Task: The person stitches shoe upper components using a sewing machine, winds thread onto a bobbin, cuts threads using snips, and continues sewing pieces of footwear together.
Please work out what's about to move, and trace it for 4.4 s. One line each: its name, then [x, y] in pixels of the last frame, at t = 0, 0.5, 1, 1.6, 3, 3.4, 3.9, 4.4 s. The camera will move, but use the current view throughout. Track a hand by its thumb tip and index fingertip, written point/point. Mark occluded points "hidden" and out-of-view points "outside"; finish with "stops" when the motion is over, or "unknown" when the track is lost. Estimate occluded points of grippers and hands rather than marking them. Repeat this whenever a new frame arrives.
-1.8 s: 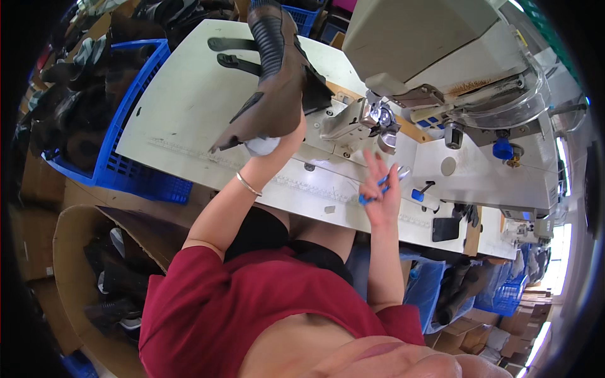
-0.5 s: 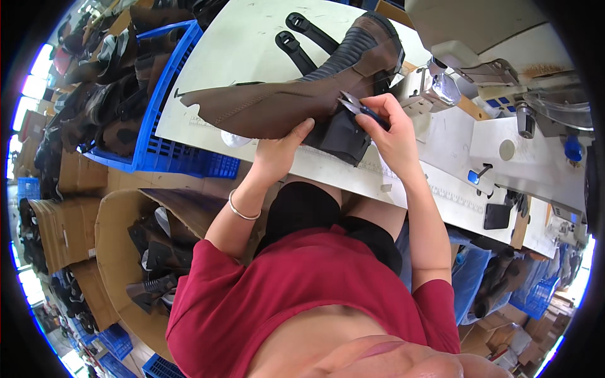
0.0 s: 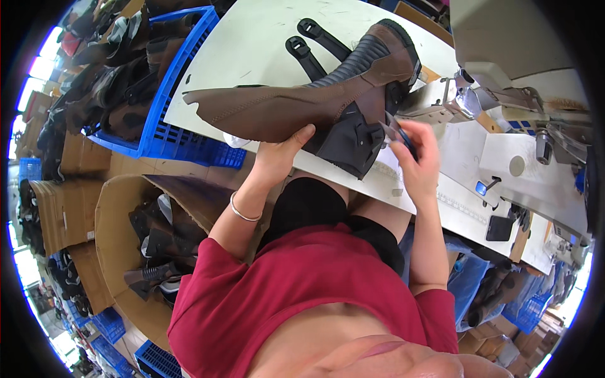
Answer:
brown and black boot upper: [326, 102] [261, 152] [339, 221] [398, 184] [393, 184] [392, 184] [402, 173] [396, 185]
blue thread snips: [401, 137] [469, 199] [479, 210] stops
left hand: [310, 126]/[308, 110] [202, 125]/[212, 98] [379, 186]/[383, 188] [413, 151]/[452, 134] [404, 131]/[396, 137] [403, 121]/[393, 131] [379, 136]/[366, 132] [415, 137]/[406, 129]
right hand: [391, 144]/[398, 129] [459, 197]/[469, 188] [378, 199]/[388, 155] [463, 154]/[463, 152] [449, 173]/[451, 163] [424, 168]/[430, 157] [342, 195]/[340, 189] [470, 149]/[481, 157]

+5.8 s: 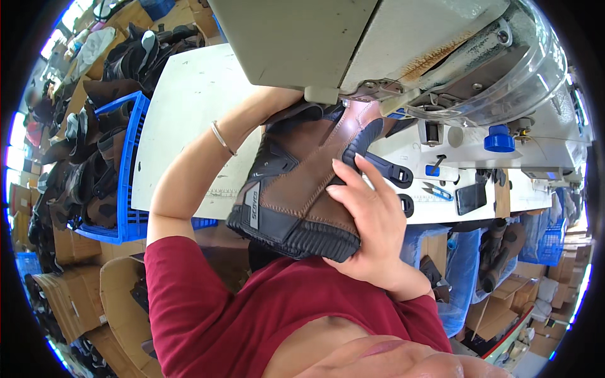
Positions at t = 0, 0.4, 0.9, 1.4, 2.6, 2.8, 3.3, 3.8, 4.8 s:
left hand: [321, 69]/[323, 57] [316, 71]/[318, 58] [315, 76]/[320, 57] [317, 76]/[318, 59] [311, 70]/[313, 56] [306, 60]/[308, 47] [313, 51]/[314, 40] [311, 50]/[311, 41] [317, 47]/[318, 40]
right hand: [323, 232]/[337, 186] [336, 230]/[334, 192] [335, 229]/[331, 198] [331, 216]/[330, 204] [332, 221]/[330, 198] [335, 218]/[327, 193] [326, 215]/[320, 192] [310, 207]/[311, 192] [580, 171]/[578, 163]

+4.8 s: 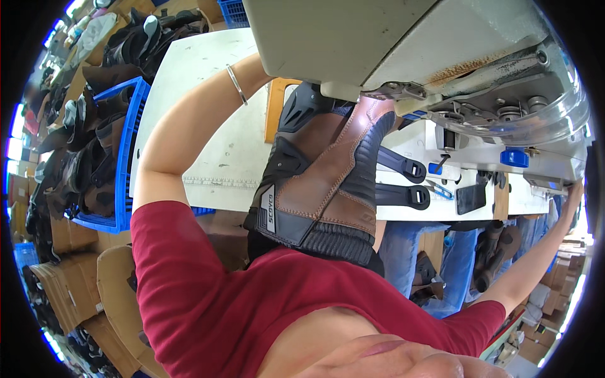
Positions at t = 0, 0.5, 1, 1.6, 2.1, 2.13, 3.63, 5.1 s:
brown and black boot upper: [326, 165] [324, 167] [322, 166] [322, 167] [323, 164] [319, 165] [342, 164] [395, 150]
left hand: [326, 38]/[326, 31] [321, 40]/[321, 33] [318, 36]/[320, 30] [321, 37]/[321, 32] [318, 34]/[320, 31] [315, 34]/[316, 31] [322, 45]/[325, 44] [334, 87]/[336, 78]
right hand: [579, 180]/[577, 172] [573, 175]/[573, 168] [575, 175]/[574, 168] [576, 176]/[574, 171] [545, 200]/[550, 188] [529, 204]/[537, 186] [370, 200]/[371, 177] [577, 187]/[574, 179]

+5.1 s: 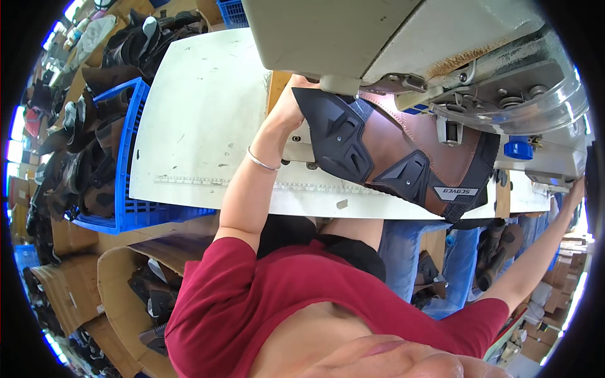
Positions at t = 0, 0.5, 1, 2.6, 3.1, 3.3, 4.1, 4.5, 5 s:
brown and black boot upper: [392, 146] [388, 141] [394, 143] [388, 142] [388, 135] [363, 126] [351, 119] [349, 112] [349, 113]
left hand: [330, 85]/[331, 76] [332, 77]/[334, 75] [332, 78]/[331, 74] [328, 81]/[327, 75] [324, 81]/[326, 77] [324, 120]/[322, 116] [333, 144]/[349, 115] [341, 144]/[349, 119] [330, 141]/[344, 118]
right hand: [572, 178]/[569, 171] [572, 175]/[567, 166] [575, 162]/[571, 158] [435, 173]/[473, 154] [443, 161]/[478, 142] [447, 107]/[454, 99] [368, 138]/[377, 102] [372, 129]/[381, 101] [374, 120]/[378, 108]

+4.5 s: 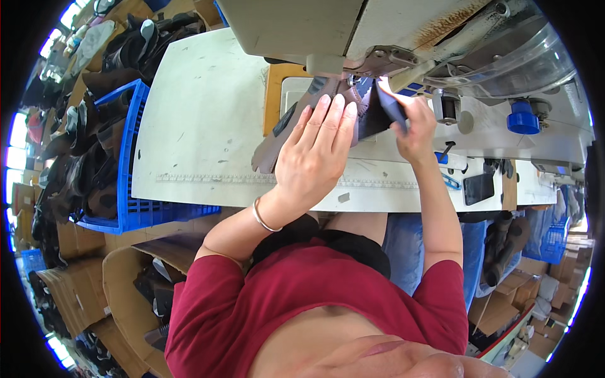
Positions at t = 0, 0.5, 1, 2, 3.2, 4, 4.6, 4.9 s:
brown and black boot upper: [350, 102] [349, 103] [352, 105] [349, 107] [349, 103] [337, 93] [256, 95] [227, 146]
right hand: [375, 120]/[384, 91] [377, 110]/[381, 98] [389, 101]/[397, 91] [395, 101]/[399, 97] [392, 98]/[398, 96] [392, 92]/[400, 86] [392, 103]/[392, 91] [439, 186]/[445, 173]

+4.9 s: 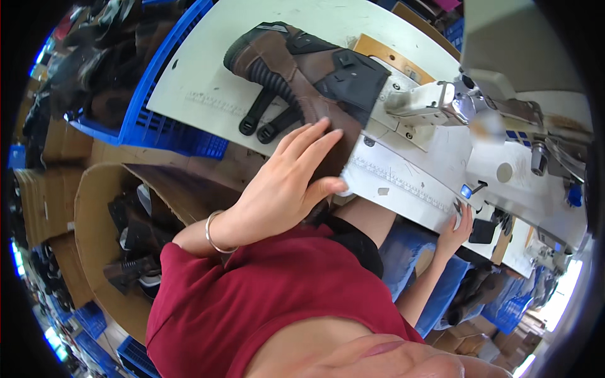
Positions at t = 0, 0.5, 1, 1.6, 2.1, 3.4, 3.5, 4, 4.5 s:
brown and black boot upper: [317, 90] [313, 91] [316, 87] [314, 87] [317, 89] [297, 80] [292, 82] [137, 148] hidden
blue thread snips: [459, 210] [466, 213] [378, 128] [360, 119] [368, 116] [458, 200] stops
left hand: [339, 186]/[336, 134] [327, 114]/[324, 95] [322, 103]/[318, 100] [320, 101]/[316, 99] [315, 99]/[313, 98] [305, 146]/[251, 90] [301, 152]/[237, 88] [202, 155]/[210, 114] [345, 164]/[351, 138]
right hand: [456, 215]/[465, 205] [471, 213]/[467, 208] [386, 135]/[385, 128] [368, 123]/[373, 115] [367, 121]/[373, 112] [338, 141]/[340, 115] [335, 141]/[339, 118] [330, 194]/[318, 169] [418, 275]/[422, 273]

